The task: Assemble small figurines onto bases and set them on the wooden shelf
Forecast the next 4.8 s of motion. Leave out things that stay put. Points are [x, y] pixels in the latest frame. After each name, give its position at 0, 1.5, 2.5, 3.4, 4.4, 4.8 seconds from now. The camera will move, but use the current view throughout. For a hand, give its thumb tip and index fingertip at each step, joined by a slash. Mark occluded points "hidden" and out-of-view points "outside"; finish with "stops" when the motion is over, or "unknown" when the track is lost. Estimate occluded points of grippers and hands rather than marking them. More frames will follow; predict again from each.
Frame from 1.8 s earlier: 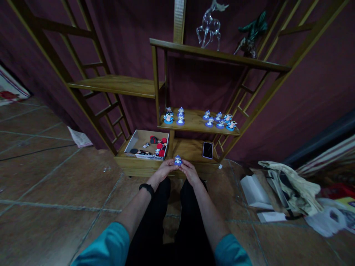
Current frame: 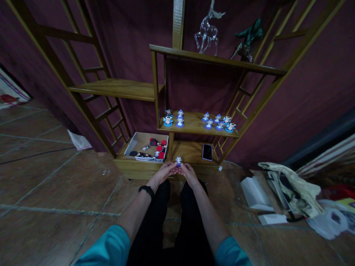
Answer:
purple and white figurine on purple base: [179, 161] [178, 163] [179, 165] [180, 163] [182, 165] [194, 145]
right hand: [183, 165]/[182, 167] [183, 166]/[182, 163] [182, 168]/[182, 163] [180, 169]/[179, 163] [179, 171]/[181, 165] [190, 152]/[192, 145]

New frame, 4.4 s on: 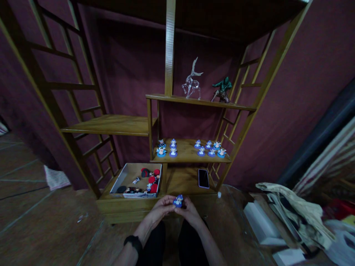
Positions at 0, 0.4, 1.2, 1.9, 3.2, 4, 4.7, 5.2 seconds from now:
purple and white figurine on purple base: [179, 201] [190, 177] [184, 144] stops
left hand: [176, 207]/[178, 200] [173, 200]/[175, 196] [172, 199]/[174, 196] [172, 199]/[174, 196] [171, 199]/[174, 197] [161, 197]/[162, 195] [143, 188]/[146, 185] [149, 191]/[152, 185]
right hand: [176, 210]/[177, 201] [187, 185]/[188, 176] [181, 148]/[182, 145] [184, 149]/[185, 141] [184, 148]/[186, 140] [171, 208]/[169, 207] [171, 218]/[168, 215] [172, 217]/[169, 213]

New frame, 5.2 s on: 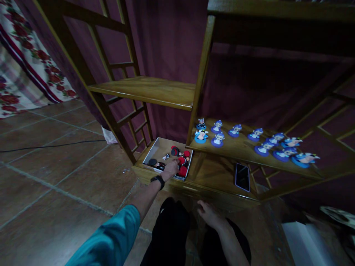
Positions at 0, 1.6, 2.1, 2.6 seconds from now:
left hand: [178, 171]/[180, 166] [173, 155]/[175, 152] [177, 160]/[178, 158] [179, 164]/[181, 158]

